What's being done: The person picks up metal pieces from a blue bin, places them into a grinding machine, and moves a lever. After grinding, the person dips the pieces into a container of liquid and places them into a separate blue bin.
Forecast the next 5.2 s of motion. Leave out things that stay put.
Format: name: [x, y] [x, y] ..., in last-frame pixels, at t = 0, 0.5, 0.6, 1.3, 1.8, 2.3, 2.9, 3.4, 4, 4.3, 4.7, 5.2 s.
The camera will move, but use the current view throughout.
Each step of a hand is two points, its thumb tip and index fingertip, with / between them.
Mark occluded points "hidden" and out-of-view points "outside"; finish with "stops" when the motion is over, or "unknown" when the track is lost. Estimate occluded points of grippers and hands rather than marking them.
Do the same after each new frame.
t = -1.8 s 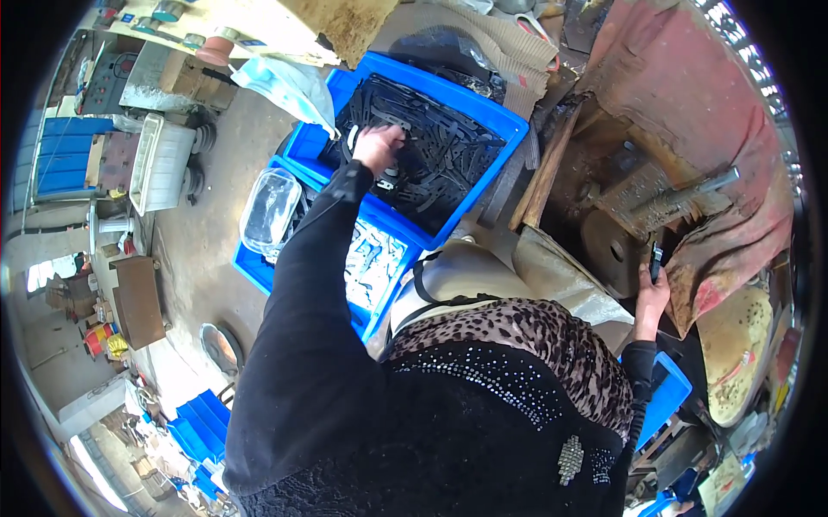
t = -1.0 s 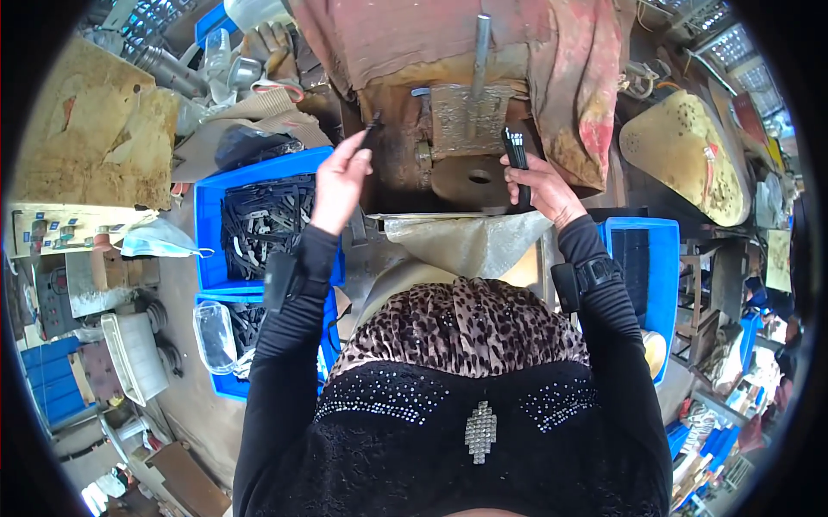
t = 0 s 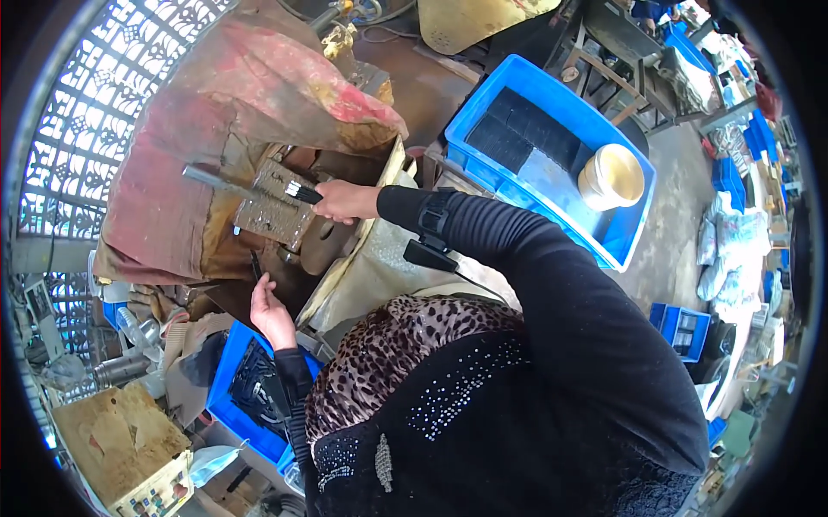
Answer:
bundle of dark metal strips: [305, 194] [297, 171] [293, 160] [340, 147] [453, 164] [549, 152] [626, 183] [635, 215] [640, 203] [638, 197] [635, 191] [631, 183]
dark metal strip: [256, 268] [267, 262] [270, 261] [270, 248] [402, 176] [543, 120] hidden hidden hidden hidden hidden [400, 104]
left hand: [267, 290]/[265, 274] [270, 289]/[271, 275] [276, 286]/[277, 271] [286, 272]/[285, 255] [449, 166]/[457, 154] [545, 142]/[549, 142] [586, 163]/[578, 148] [589, 173]/[593, 166] [595, 161]/[596, 154] [524, 125]/[537, 115] [425, 140]/[438, 113] [402, 134]/[411, 109]
right hand: [315, 213]/[324, 211] [303, 193]/[312, 190] [297, 179]/[306, 177] [344, 168]/[343, 166] [469, 189]/[461, 189] [561, 174]/[555, 178] [626, 202]/[620, 210] [631, 231]/[626, 232] [638, 218]/[637, 226] [618, 169]/[616, 170] [609, 176]/[607, 178] [632, 195]/[631, 209]

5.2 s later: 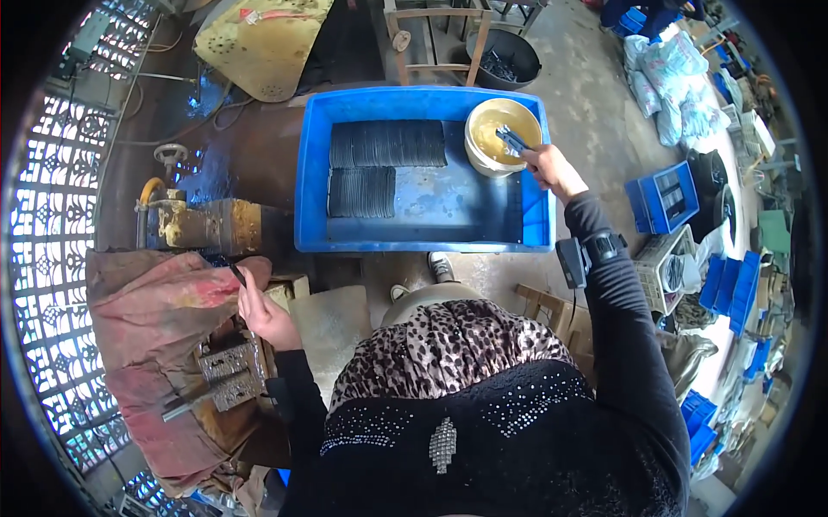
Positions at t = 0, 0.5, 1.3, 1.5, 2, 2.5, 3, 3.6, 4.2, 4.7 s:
bundle of dark metal strips: [514, 141] [506, 140] [459, 142] [456, 139] [455, 136] [454, 139] [453, 140] [422, 131] hidden hidden
dark metal strip: [237, 273] [221, 311] [225, 310] [222, 317] [224, 317] [225, 315] [228, 311] [233, 303] [240, 300] [265, 431]
left hand: [258, 292]/[247, 270] [248, 324]/[233, 304] [252, 324]/[238, 305] [251, 331]/[237, 312] [250, 329]/[237, 310] [252, 331]/[236, 310] [252, 330]/[239, 309] [256, 328]/[241, 303] [266, 325]/[245, 303] [291, 440]/[269, 429]
right hand: [522, 154]/[530, 170] [516, 147]/[523, 150] [456, 159]/[462, 166] [452, 151]/[458, 160] [449, 147]/[461, 149] [456, 149]/[463, 153] [459, 151]/[463, 153] [420, 144]/[435, 122] [368, 124]/[382, 118] [167, 384]/[154, 355]

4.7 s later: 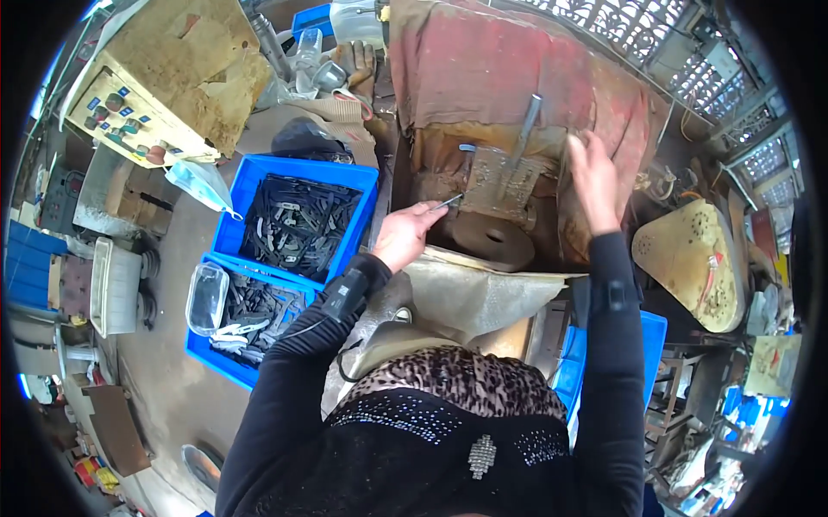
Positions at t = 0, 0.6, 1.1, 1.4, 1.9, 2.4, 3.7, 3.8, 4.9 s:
dark metal strip: [448, 202] [442, 215] [442, 165] [467, 164] hidden hidden hidden hidden hidden
dark metal strip: hidden hidden hidden hidden hidden [571, 226] hidden hidden [552, 150]
hinged metal plate with lever handle: [507, 172] [503, 170] [507, 186] [507, 220] [507, 237] [509, 240] [509, 225] [510, 228] [502, 175]
left hand: [423, 227]/[452, 211] [421, 241]/[440, 221] [420, 205]/[440, 185] [453, 189]/[458, 179] [444, 215]/[436, 217] [487, 230]/[508, 213] [405, 189]/[419, 175] [380, 189]/[391, 174] [317, 217]/[322, 211]
right hand: [577, 141]/[591, 136] [531, 97]/[548, 111] [532, 145]/[546, 149] [508, 275]/[522, 266] [494, 324]/[502, 303] [555, 226]/[546, 215] [523, 286]/[523, 265] [528, 267]/[531, 247] [547, 157]/[549, 154]

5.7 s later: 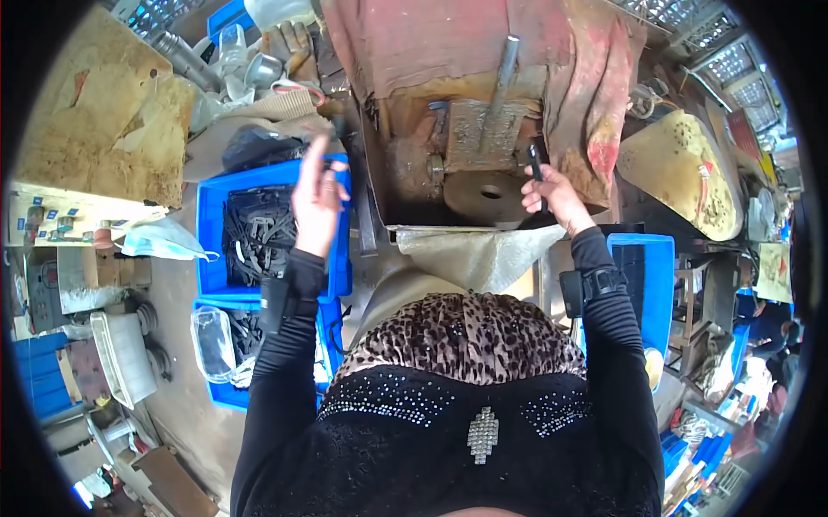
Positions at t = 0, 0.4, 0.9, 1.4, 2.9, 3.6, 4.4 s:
dark metal strip: [536, 165] [508, 173] [508, 166] hidden hidden hidden hidden
dark metal strip: [330, 136] [428, 168] [427, 163] [425, 164] [435, 174] [433, 174] [427, 171]
left hand: [333, 176]/[336, 150] [404, 196]/[425, 181] [401, 188]/[415, 183] [399, 190]/[409, 184] [416, 195]/[425, 191] [414, 195]/[421, 191] [402, 194]/[410, 190]
right hand: [534, 185]/[526, 172] [501, 214]/[508, 199] [508, 184]/[512, 185] [494, 188]/[499, 187] stops

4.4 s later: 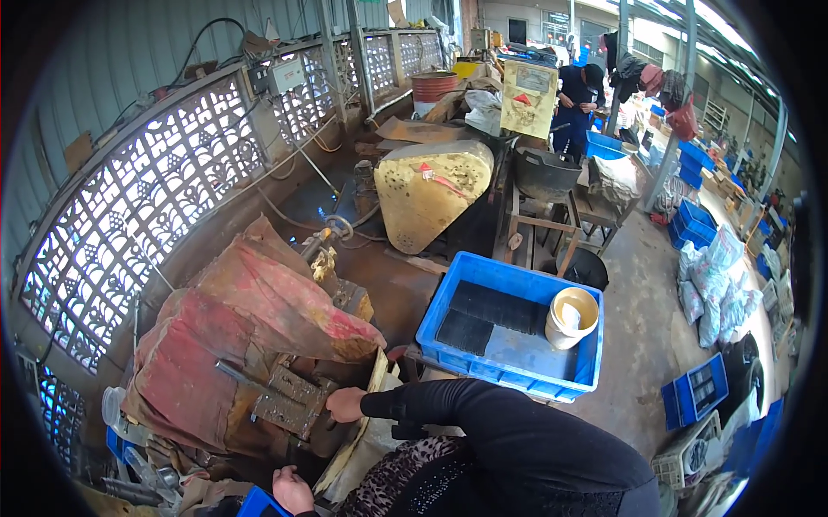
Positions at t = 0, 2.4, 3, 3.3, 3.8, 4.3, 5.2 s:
dark metal strip: hidden [203, 366] [206, 358] [208, 353] [280, 405] [377, 452] [233, 396]
dark metal strip: [288, 454] hidden hidden hidden [253, 427] [291, 433] [270, 453]
hinged metal plate with lever handle: [282, 397] [273, 408] [279, 402] [282, 398] [288, 419] [322, 420] [294, 426]
left hand: [294, 477]/[295, 472] [297, 478]/[299, 471] [299, 477]/[300, 470] [297, 471]/[298, 464] [272, 455]/[265, 439] [290, 447]/[289, 438] [294, 477]/[281, 457]
right hand: [335, 418]/[339, 411] [214, 371]/[221, 369] [220, 375]/[222, 375] [215, 364]/[224, 357] [279, 407]/[278, 398] [382, 452]/[366, 447] [249, 398]/[256, 394]

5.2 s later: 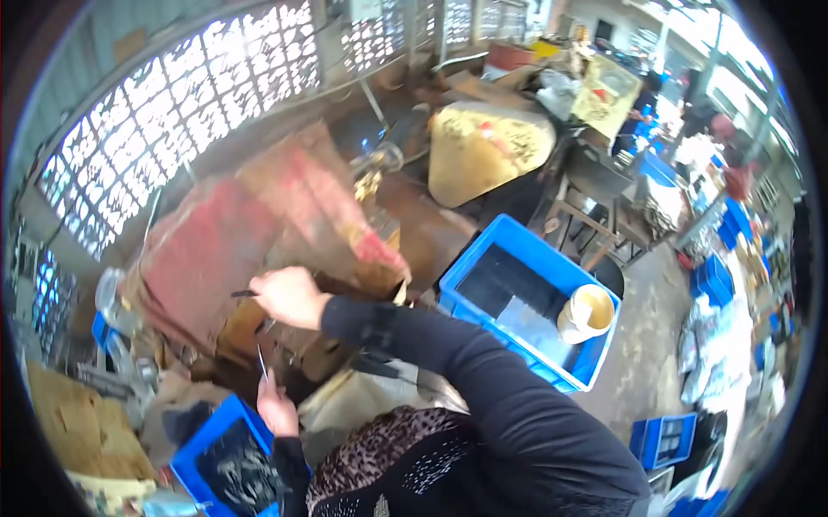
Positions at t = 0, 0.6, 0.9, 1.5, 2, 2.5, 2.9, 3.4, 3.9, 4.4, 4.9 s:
dark metal strip: hidden hidden hidden hidden hidden hidden hidden hidden [331, 296] [391, 382] [388, 397]
dark metal strip: [245, 293] [221, 257] [219, 259] [240, 293] [265, 329] [353, 393] [367, 396] [357, 271] [330, 286] [390, 380] [387, 395]
dark metal strip: [263, 362] [268, 360] [268, 362] [279, 365] [254, 337] hidden hidden hidden hidden [294, 327] [315, 332]
hinged metal plate with lever handle: [298, 339] [281, 318] [277, 317] [274, 325] [293, 333] [329, 338] [337, 342] stops
left hand: [279, 393]/[273, 369] [281, 392]/[276, 368] [281, 392]/[275, 370] [285, 397]/[280, 377] [273, 368]/[267, 350] [281, 358]/[280, 355] [290, 360]/[287, 363] [278, 351]/[276, 358] [325, 350]/[323, 340] [284, 351]/[286, 334] [298, 354]/[309, 337]
right hand: [261, 299]/[270, 296] [232, 260]/[238, 260] [232, 261]/[237, 261] [233, 271]/[237, 271] [289, 312]/[295, 305] [370, 391]/[364, 382] [377, 399]/[376, 389] [347, 296]/[347, 302] [326, 297]/[315, 297] [387, 397]/[375, 384] [397, 398]/[378, 390]

